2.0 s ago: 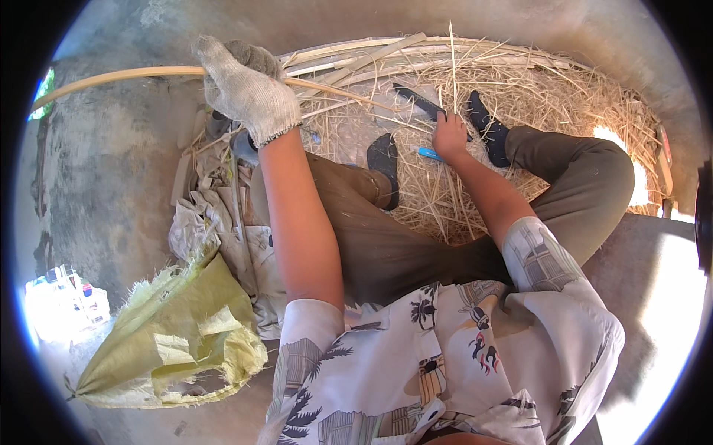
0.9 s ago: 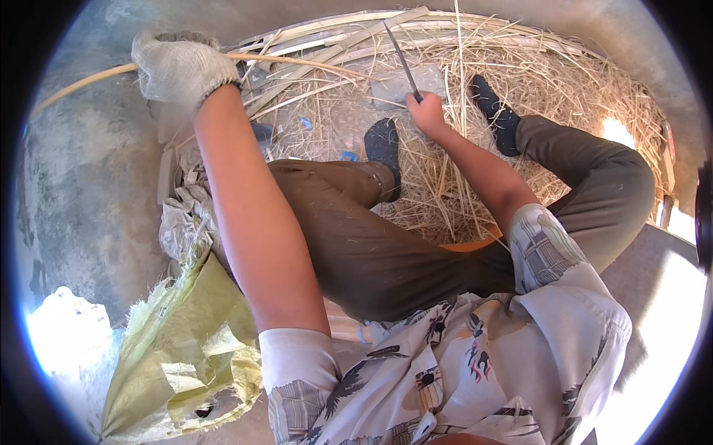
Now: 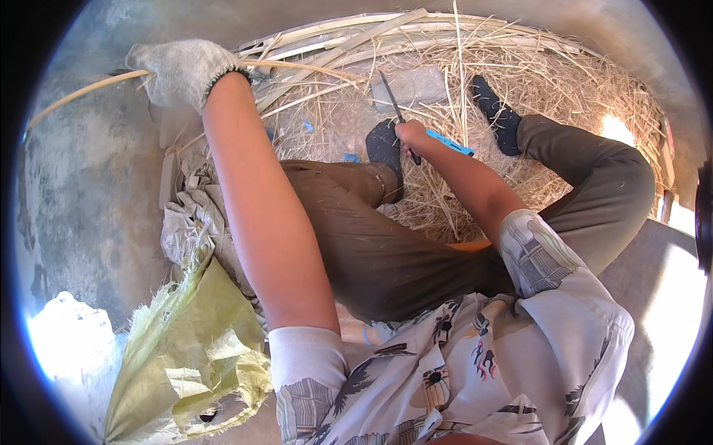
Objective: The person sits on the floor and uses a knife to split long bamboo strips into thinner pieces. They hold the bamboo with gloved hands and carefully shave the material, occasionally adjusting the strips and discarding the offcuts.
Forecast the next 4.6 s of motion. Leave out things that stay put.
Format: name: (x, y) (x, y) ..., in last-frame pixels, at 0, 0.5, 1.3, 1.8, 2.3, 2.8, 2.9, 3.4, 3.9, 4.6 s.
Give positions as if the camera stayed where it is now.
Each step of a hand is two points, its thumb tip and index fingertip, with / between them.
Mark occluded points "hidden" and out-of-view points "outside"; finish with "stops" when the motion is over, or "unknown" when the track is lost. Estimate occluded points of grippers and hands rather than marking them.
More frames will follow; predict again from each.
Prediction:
long thin bamboo strip: (239, 62) (251, 66) (170, 45) (276, 55) (276, 49) (274, 48) (271, 39) (267, 36) (263, 41) (262, 40)
large black knife: (397, 109) (399, 112) (412, 92) (421, 75) (408, 116) (414, 95) (413, 75) (416, 106) (417, 79) (412, 105)
left hand: (142, 56)/(165, 66) (149, 64)/(167, 74) (169, 42)/(196, 47) (153, 30)/(191, 30) (159, 21)/(196, 17) (163, 19)/(202, 15) (163, 12)/(199, 10) (154, 15)/(205, 7) (155, 21)/(206, 23) (156, 20)/(209, 22)
right hand: (396, 125)/(402, 136) (396, 116)/(400, 127) (401, 111)/(404, 124) (417, 104)/(421, 116) (407, 119)/(413, 130) (414, 112)/(424, 120) (413, 104)/(421, 114) (421, 119)/(430, 129) (410, 105)/(415, 113) (405, 113)/(409, 123)

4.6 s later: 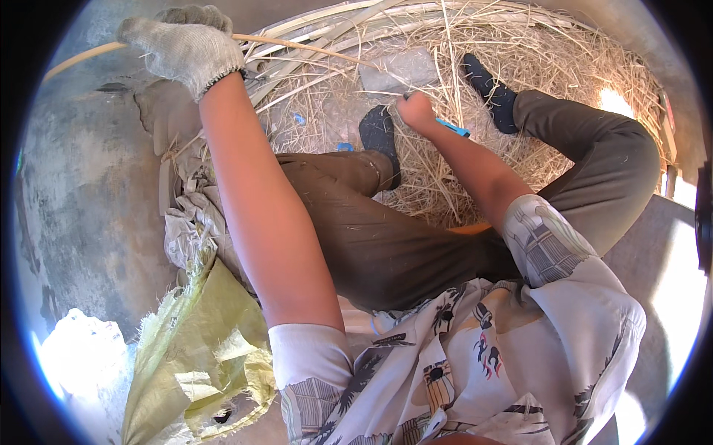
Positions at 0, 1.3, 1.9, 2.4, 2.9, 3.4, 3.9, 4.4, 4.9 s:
long thin bamboo strip: (236, 37) (246, 47) (251, 44) (218, 52) (190, 80) (198, 70) (193, 76) (185, 94) (192, 85)
large black knife: (403, 89) (400, 101) (414, 91) (405, 100) (418, 70) (425, 75) stops
left hand: (128, 34)/(181, 26) (133, 36)/(170, 35) (139, 35)/(174, 29) (100, 75)/(137, 55) (68, 142)/(101, 120) (78, 136)/(110, 102) (81, 147)/(100, 120) (74, 162)/(96, 123) (70, 159)/(92, 120)
right hand: (397, 98)/(402, 108) (396, 119)/(404, 134) (404, 108)/(408, 117) (404, 115)/(408, 127) (427, 86)/(439, 85) (437, 28)/(427, 29) (444, 21)/(438, 20) (451, 43)/(460, 37) (433, 31)/(424, 35)

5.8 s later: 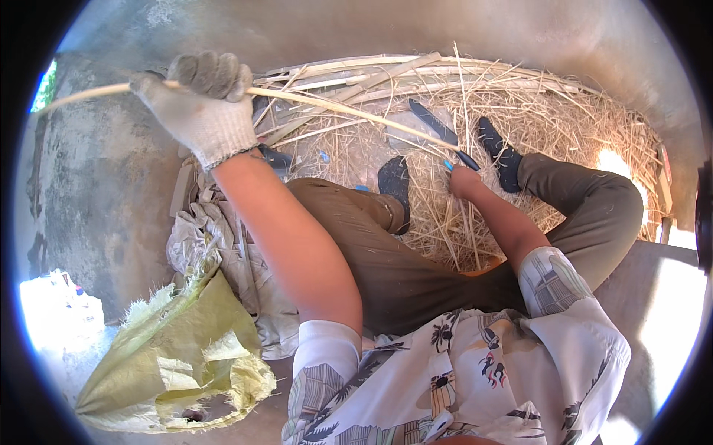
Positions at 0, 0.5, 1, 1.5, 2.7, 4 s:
long thin bamboo strip: (254, 91) (297, 73) (408, 40) (564, 12) (613, 108) (502, 128)
blue utility knife: (449, 166) (466, 102) (507, 138) hidden hidden hidden
left hand: (145, 80)/(188, 79) (183, 6)/(227, 19) outside (539, 120)/(535, 128) (559, 196)/(547, 206) (396, 316)/(393, 328)
right hand: (454, 183)/(456, 176) (450, 88)/(441, 101) (438, 117)/(435, 126) (565, 32)/(575, 54) (635, 43)/(631, 64) (613, 52)/(598, 70)

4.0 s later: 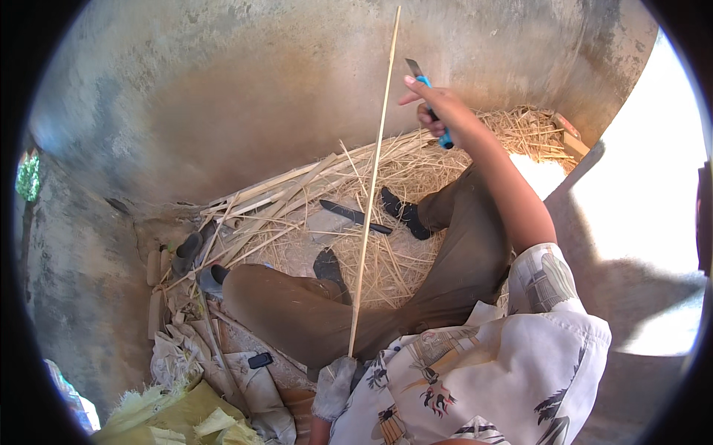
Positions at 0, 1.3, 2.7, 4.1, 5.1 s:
long thin bamboo strip: (372, 189) (387, 164) (406, 183) (376, 180) (361, 199)
blue utility knife: (429, 102) (421, 116) (444, 108) (399, 109) (380, 216)
left hand: (349, 362)/(354, 375) (378, 286)/(384, 289) (395, 243)/(403, 247) (379, 239)/(376, 240) (370, 238)/(374, 242)
right hand: (408, 86)/(409, 106) (399, 100)/(386, 100) (430, 83)/(422, 82) (403, 116)/(405, 121) (382, 205)/(386, 203)

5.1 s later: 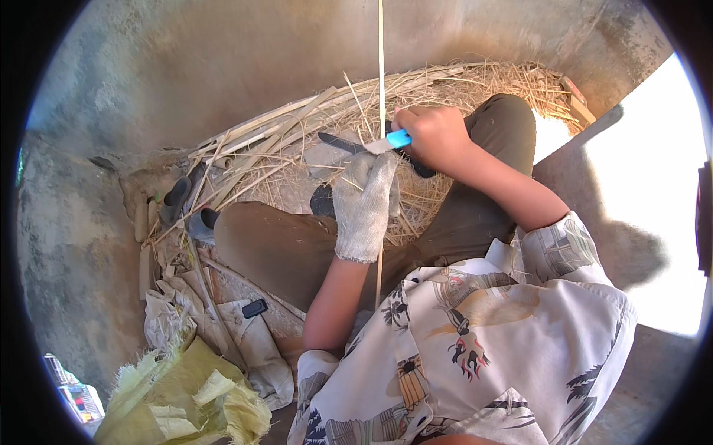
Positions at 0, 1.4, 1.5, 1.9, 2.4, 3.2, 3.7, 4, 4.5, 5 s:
long thin bamboo strip: (382, 117) (374, 130) (376, 146) (382, 143) (384, 137) (384, 145) (392, 140) (403, 151) (398, 138) (389, 147)
blue utility knife: (397, 140) (387, 136) (385, 125) (398, 130) (398, 147) (400, 120) (409, 143) (422, 113) (419, 140) (408, 117)
left hand: (391, 159)/(394, 165) (370, 169)/(379, 174) (369, 169)/(379, 174) (383, 170)/(387, 172) (385, 169)/(386, 171) (382, 166)/(390, 172) (382, 160)/(397, 170) (398, 168)/(410, 183) (400, 171)/(410, 177) (393, 167)/(399, 175)
right hand: (400, 129)/(404, 127) (392, 120)/(398, 122) (393, 104)/(397, 109) (390, 153)/(398, 160) (404, 133)/(413, 136) (393, 136)/(400, 138) (408, 134)/(414, 135) (418, 97)/(425, 103) (409, 137)/(416, 134) (405, 109)/(412, 106)

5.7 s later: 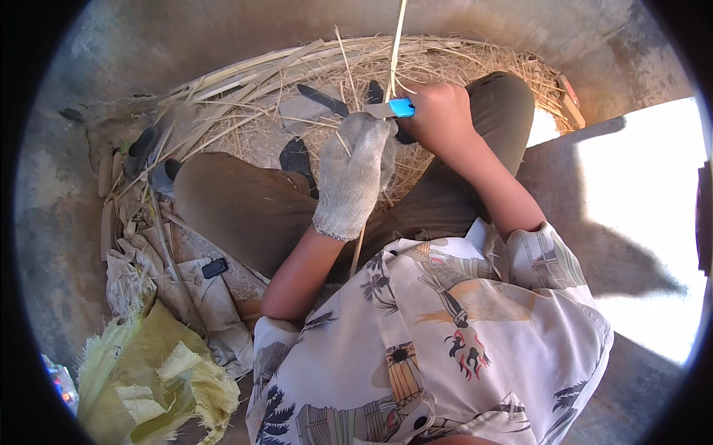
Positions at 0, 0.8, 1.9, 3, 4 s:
long thin bamboo strip: (391, 96) (364, 93) (135, 160) (232, 194) (193, 33)
large black knife: (331, 103) (331, 103) (331, 103) (331, 103) (290, 50)
blue utility knife: (401, 108) (392, 93) (391, 166) stops
left hand: (381, 123)/(389, 131) (364, 113)/(370, 108) (116, 186)/(116, 164) outside/(189, 383) unknown
right hand: (395, 112)/(403, 100) (372, 118)/(389, 115) (334, 148)/(333, 137) (276, 118)/(275, 124) (290, 110)/(291, 128)

